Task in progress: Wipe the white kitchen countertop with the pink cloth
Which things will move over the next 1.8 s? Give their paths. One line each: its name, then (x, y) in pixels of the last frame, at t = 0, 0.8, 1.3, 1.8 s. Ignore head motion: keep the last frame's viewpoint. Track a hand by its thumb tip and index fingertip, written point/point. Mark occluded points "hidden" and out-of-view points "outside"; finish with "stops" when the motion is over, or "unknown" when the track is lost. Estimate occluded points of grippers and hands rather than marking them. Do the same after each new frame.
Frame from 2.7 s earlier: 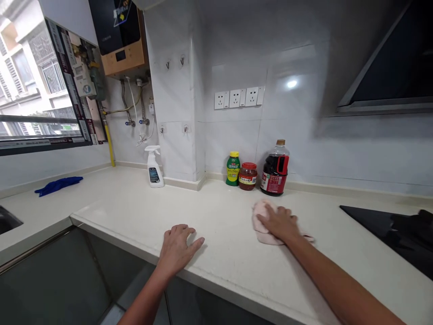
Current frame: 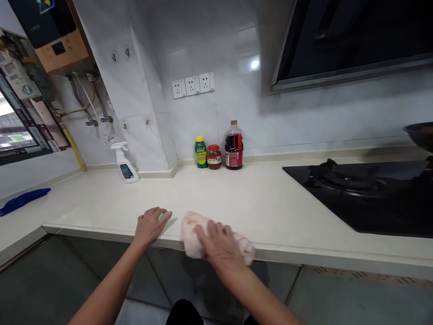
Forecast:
pink cloth: (210, 240) (360, 252) (328, 232) (255, 189)
right hand: (210, 243)/(199, 228) (383, 254)/(364, 232) (321, 223)/(322, 212) (243, 185)/(248, 178)

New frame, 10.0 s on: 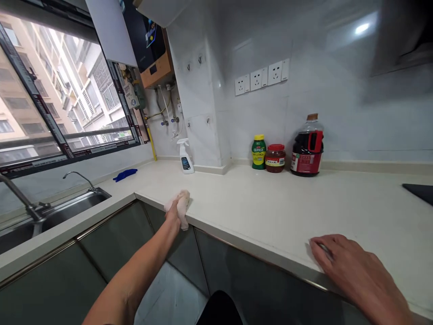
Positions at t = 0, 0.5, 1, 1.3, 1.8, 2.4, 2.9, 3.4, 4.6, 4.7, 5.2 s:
pink cloth: hidden hidden (237, 231) (239, 228) (249, 233) (420, 294) (231, 229) (308, 254) (277, 245) (313, 256) (421, 292)

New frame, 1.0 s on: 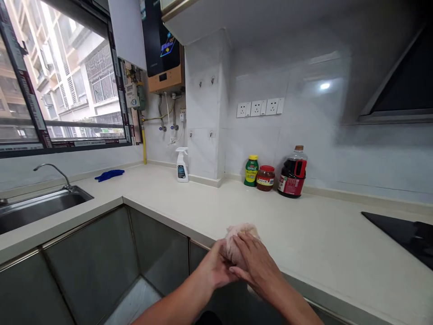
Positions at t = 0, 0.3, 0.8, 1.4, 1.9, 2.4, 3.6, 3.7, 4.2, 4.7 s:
pink cloth: (239, 246) (240, 242) (250, 248) (393, 306) (231, 243) (305, 270) (277, 260) (310, 272) (393, 304) (251, 245)
left hand: (229, 238)/(235, 249) (199, 226)/(198, 230) (206, 215)/(205, 216) (210, 216)/(208, 217) (208, 214)/(207, 216) (206, 214)/(205, 215) (206, 213)/(205, 215) (206, 213)/(205, 215) (209, 214)/(207, 216) (212, 217)/(212, 216)
right hand: (237, 266)/(233, 240) (222, 240)/(220, 230) (238, 249)/(230, 232) (371, 323)/(352, 281) (220, 237)/(216, 226) (312, 285)/(292, 261) (278, 269)/(279, 255) (308, 283)/(303, 263) outside/(360, 284) (245, 257)/(235, 233)

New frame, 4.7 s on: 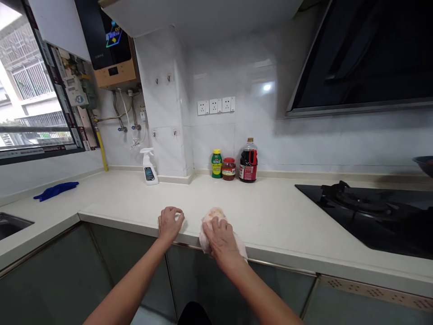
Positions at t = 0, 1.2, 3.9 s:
pink cloth: (219, 233) (251, 247) (209, 237)
left hand: (182, 216)/(183, 215) (260, 273)/(261, 236) (220, 244)/(212, 227)
right hand: (216, 246)/(205, 226) (271, 231)/(269, 231) (273, 235)/(269, 231)

